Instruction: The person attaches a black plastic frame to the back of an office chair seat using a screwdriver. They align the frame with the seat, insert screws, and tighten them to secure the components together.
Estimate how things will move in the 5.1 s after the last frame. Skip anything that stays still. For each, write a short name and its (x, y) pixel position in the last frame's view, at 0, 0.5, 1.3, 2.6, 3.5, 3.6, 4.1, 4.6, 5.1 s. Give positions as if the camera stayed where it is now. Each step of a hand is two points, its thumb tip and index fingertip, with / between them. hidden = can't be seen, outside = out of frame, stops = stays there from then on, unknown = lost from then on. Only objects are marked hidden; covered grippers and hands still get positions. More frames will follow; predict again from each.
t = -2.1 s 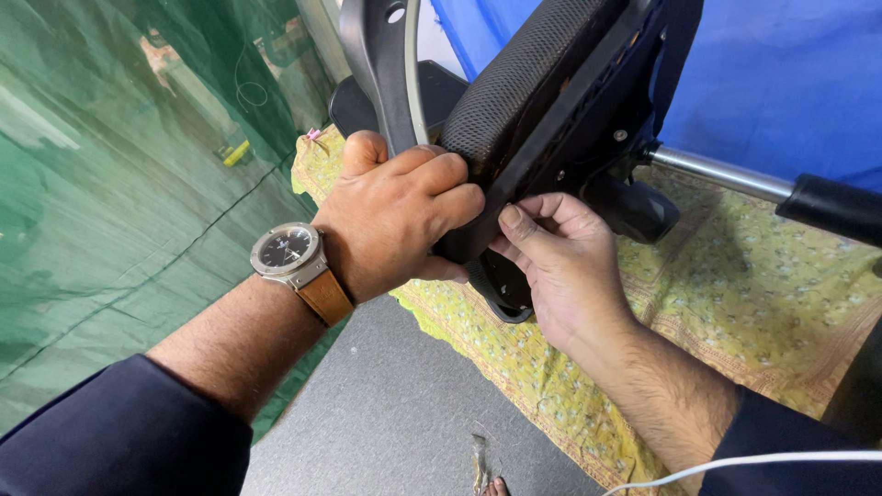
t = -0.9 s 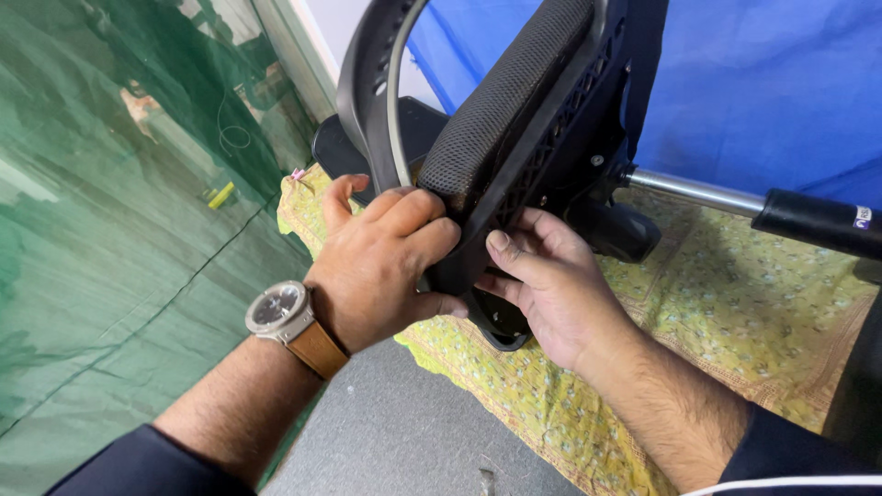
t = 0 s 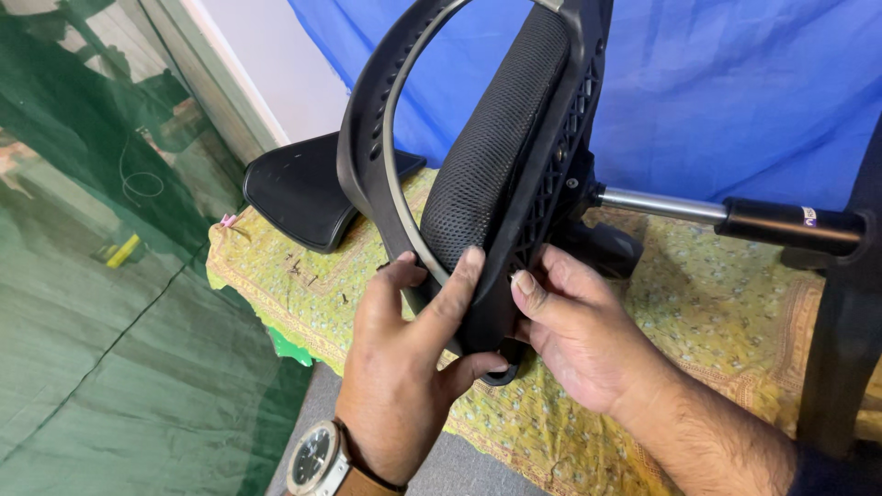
black plastic armrest frame: (531, 186) (547, 181) (560, 170) (555, 169) (518, 183) (514, 189) (506, 182) (506, 177) (513, 173)
black-handled screwdriver: hidden hidden hidden hidden outside outside outside outside (743, 383)
left hand: (498, 367)/(467, 266) (393, 194)/(444, 207) (402, 165)/(414, 181) (384, 166)/(405, 177) (362, 170)/(397, 165) (361, 170)/(399, 163) (358, 170)/(402, 160) (356, 172)/(395, 164) (358, 176)/(398, 168)
right hand: (520, 273)/(496, 254) (527, 269)/(501, 253) (534, 281)/(527, 274) (528, 268)/(534, 295) (807, 488)/outside outside outside outside (754, 445)/(801, 437)

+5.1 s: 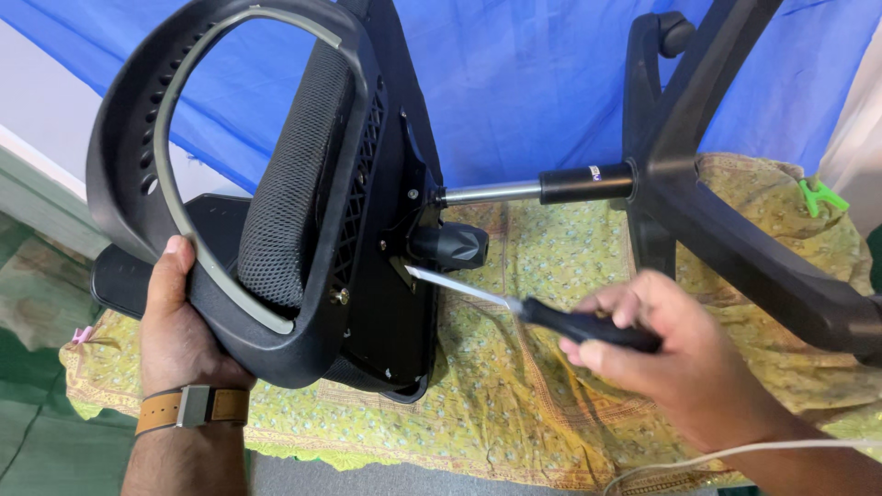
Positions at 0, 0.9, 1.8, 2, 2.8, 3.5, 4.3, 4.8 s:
black-handled screwdriver: (531, 311) (470, 317) (458, 316) (451, 319) (462, 321) (459, 307) (452, 298) (439, 301)
right hand: (588, 356)/(616, 335) (549, 311)/(535, 311) (498, 339)/(503, 324) (492, 341)/(499, 321) (498, 327)/(513, 347) (495, 314)/(521, 316) (489, 330)/(507, 302) (467, 330)/(492, 303)

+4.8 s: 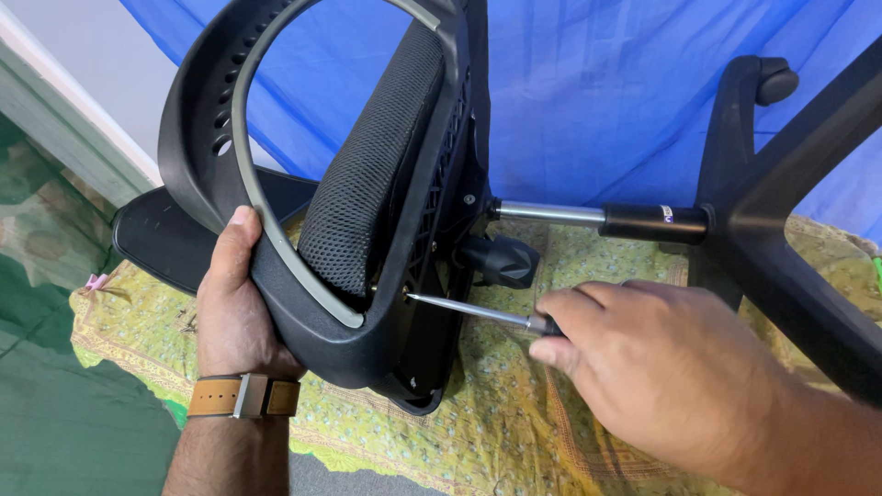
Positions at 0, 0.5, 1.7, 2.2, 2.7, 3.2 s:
black plastic armrest frame: (422, 187) (430, 183) (440, 190) (421, 194) stops
black-handled screwdriver: (544, 325) (544, 329) (600, 308) (588, 372) (571, 332) (546, 330)
left hand: (240, 208)/(290, 203) (244, 208)/(298, 199) (258, 208)/(296, 216) (243, 209)/(299, 199) (247, 210)/(296, 202) (243, 212)/(307, 204)
right hand: (534, 354)/(561, 331) (539, 335)/(548, 350) (580, 333)/(566, 313) (573, 384)/(578, 367) (562, 366)/(580, 337) (559, 361)/(568, 339)

